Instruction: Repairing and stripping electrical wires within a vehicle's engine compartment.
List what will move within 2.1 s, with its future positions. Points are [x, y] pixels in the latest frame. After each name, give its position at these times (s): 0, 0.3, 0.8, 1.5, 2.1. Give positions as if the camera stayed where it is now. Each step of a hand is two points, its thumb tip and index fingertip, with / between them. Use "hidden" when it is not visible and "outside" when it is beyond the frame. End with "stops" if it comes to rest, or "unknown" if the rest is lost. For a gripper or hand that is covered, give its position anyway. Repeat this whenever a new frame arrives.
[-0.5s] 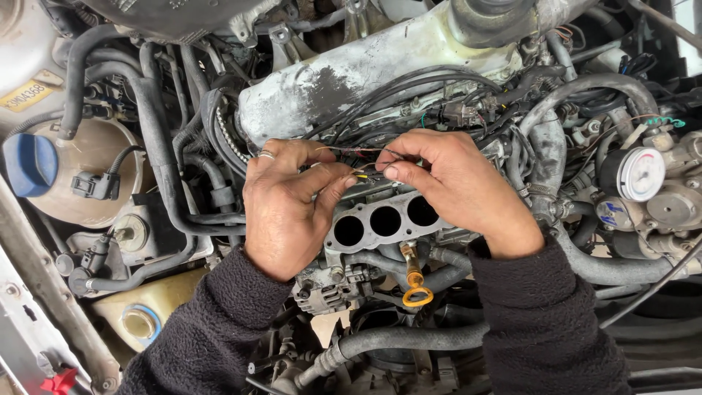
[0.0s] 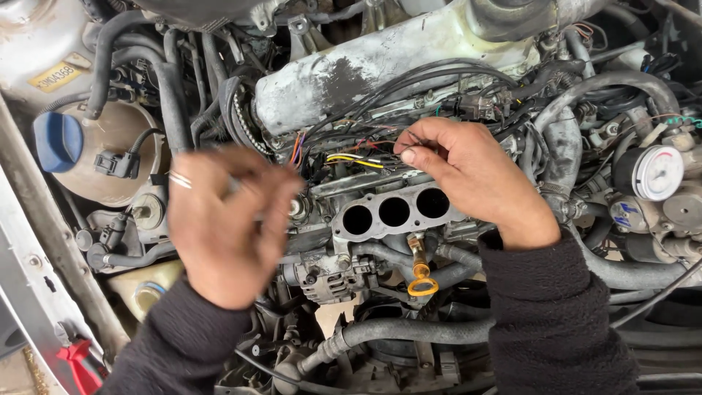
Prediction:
bundle of thin colored electrical wires: [378, 159] [389, 147] [401, 152] [390, 163] [372, 162]
left hand: [302, 179]/[294, 168] [372, 180]/[377, 146] [368, 189]/[373, 170] [369, 206]/[363, 192] [191, 259]/[167, 263]
right hand: [405, 154]/[399, 148] [404, 153]/[400, 148] [402, 173]/[404, 166] [400, 180]/[397, 169] [394, 169]/[393, 164]

